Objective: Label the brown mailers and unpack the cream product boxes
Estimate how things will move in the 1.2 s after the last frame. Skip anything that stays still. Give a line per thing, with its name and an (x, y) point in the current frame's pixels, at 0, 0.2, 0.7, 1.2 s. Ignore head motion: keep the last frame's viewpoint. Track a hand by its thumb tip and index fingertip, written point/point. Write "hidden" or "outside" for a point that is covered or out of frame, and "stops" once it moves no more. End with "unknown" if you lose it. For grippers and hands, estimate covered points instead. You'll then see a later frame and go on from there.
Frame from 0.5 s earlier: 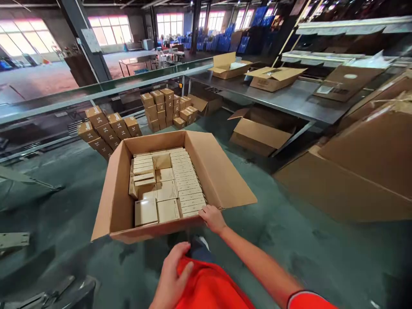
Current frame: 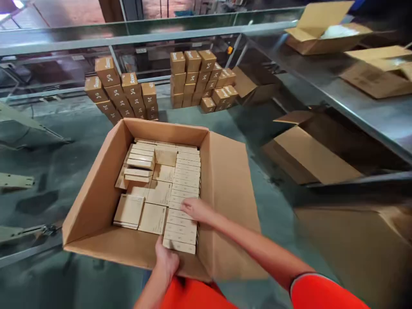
right hand: (182, 208)/(185, 208) (187, 156)/(188, 154) (181, 155)/(185, 156) (178, 159)/(185, 160)

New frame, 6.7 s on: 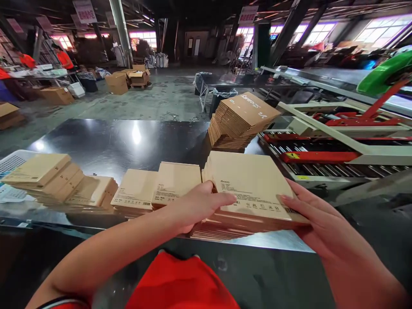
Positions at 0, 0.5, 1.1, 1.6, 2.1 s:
small bunch of cream product boxes: (251, 187) (251, 185) (268, 189) (119, 165) (85, 191)
right hand: (274, 191)/(267, 172) (273, 190)/(265, 172) (289, 196)/(271, 180) (130, 182)/(155, 151) (94, 188)/(109, 184)

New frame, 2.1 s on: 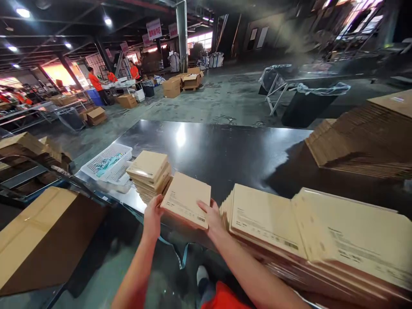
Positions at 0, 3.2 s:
left hand: (157, 195)/(162, 195) (352, 200)/(324, 199)

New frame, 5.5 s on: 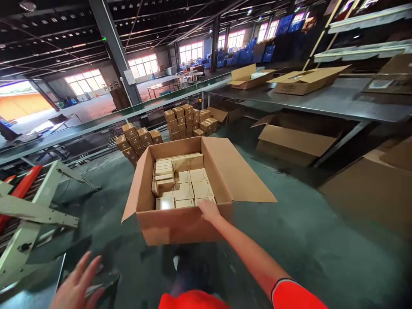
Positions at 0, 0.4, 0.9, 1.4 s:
right hand: (204, 215)/(199, 206) (207, 215)/(204, 212) (181, 176)/(181, 175) (163, 164)/(165, 162)

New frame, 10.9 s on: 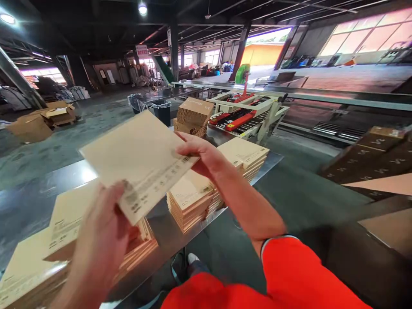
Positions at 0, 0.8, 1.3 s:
flat cream product box: (140, 161) (191, 184) (191, 180)
left hand: (134, 181)/(134, 173) (178, 189)/(177, 187) (176, 187)/(172, 182)
right hand: (172, 154)/(160, 143) (206, 175)/(200, 167) (208, 191)/(200, 174)

